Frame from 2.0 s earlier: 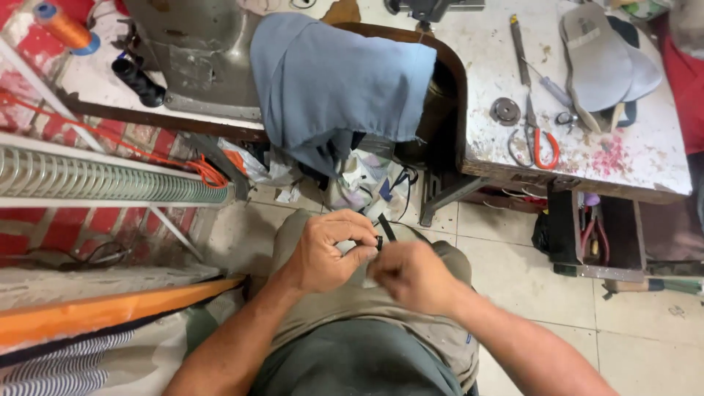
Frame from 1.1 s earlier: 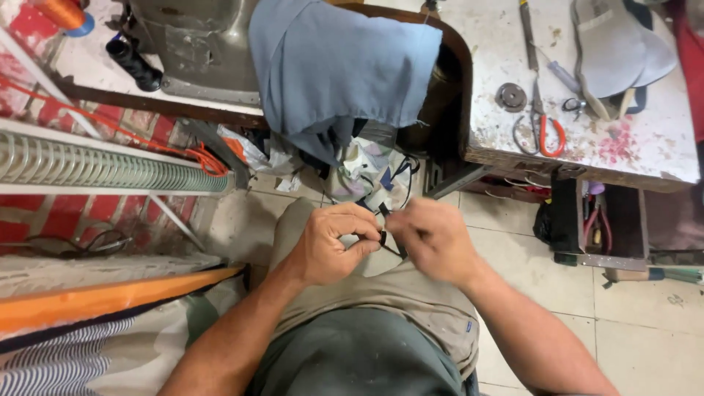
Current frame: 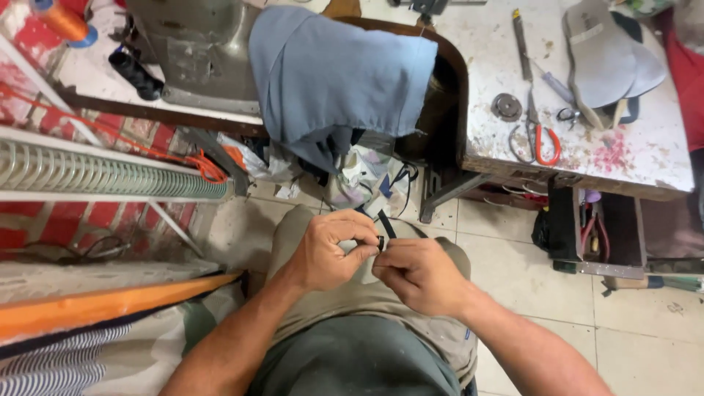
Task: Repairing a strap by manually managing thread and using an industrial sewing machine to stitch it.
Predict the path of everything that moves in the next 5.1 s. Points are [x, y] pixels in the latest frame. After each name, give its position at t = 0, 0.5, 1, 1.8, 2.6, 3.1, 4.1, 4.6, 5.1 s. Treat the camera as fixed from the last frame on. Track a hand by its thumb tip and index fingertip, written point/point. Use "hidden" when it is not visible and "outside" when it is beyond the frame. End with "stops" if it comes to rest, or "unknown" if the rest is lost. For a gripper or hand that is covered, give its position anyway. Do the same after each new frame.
right hand: [380, 263]/[371, 271] [393, 219]/[383, 228] [370, 275]/[366, 280] [385, 245]/[373, 250] [382, 238]/[376, 244] [366, 299]/[370, 308] [374, 264]/[366, 273] [388, 224]/[379, 231] [380, 266]/[374, 271]

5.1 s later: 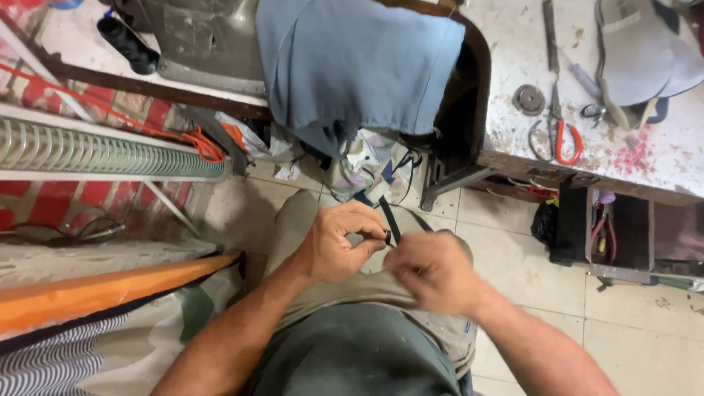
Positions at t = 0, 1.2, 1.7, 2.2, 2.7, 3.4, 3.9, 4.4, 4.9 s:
small bobbin with black thread: [387, 236] [362, 207] [379, 236] [371, 232] [381, 243] [387, 246] [388, 241] [394, 251] [397, 251]
left hand: [384, 240]/[387, 238] [361, 212]/[356, 207] [377, 242]/[375, 232] [369, 234]/[368, 231] [379, 245]/[379, 243] [384, 249]/[385, 247] [387, 244]/[386, 241] [388, 254]/[392, 252] [394, 255]/[393, 253]
right hand: [390, 267]/[384, 272] [380, 279]/[382, 283] [373, 249]/[367, 240] [363, 265]/[358, 272] [377, 262]/[373, 267] [402, 234]/[391, 238] [380, 285]/[384, 294] [396, 232]/[387, 234] [415, 207]/[409, 217]

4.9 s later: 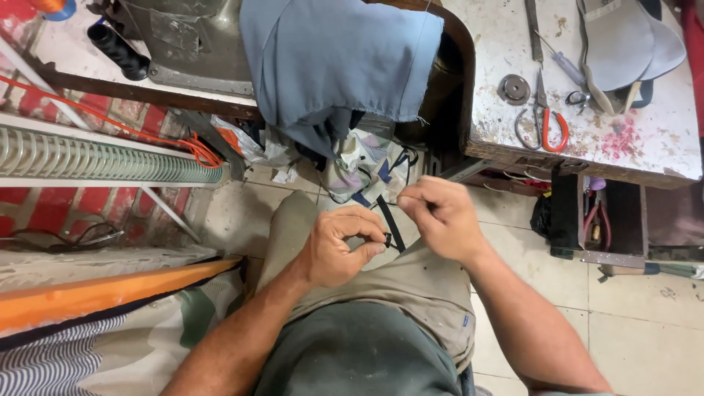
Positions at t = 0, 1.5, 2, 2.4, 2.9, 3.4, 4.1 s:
small bobbin with black thread: [387, 240] [384, 231] [378, 228] [379, 230] [381, 228] [376, 230] [355, 204]
left hand: [385, 243]/[384, 242] [383, 236]/[379, 233] [379, 230]/[376, 227] [379, 232]/[375, 229] [377, 231]/[377, 232] [371, 235]/[372, 225] [349, 201]/[349, 194]
right hand: [403, 196]/[398, 206] [390, 215]/[381, 219] [381, 261]/[374, 269] [387, 249]/[376, 254] [388, 236]/[384, 247] [377, 245]/[373, 250] [368, 229]/[366, 227]

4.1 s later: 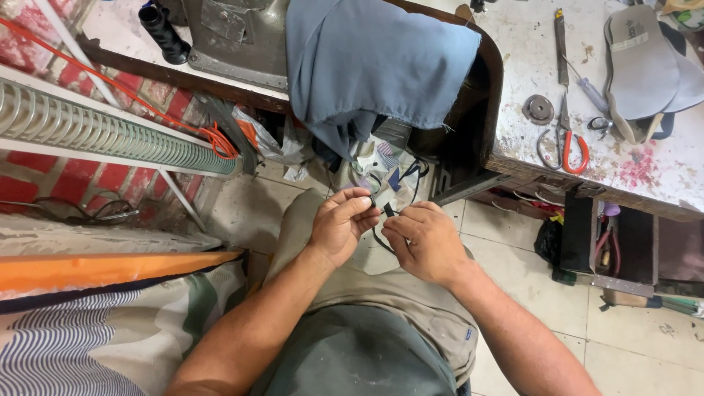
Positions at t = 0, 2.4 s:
left hand: [367, 201]/[367, 194] [353, 273]/[358, 286]
right hand: [386, 229]/[384, 227] [467, 39]/[463, 41]

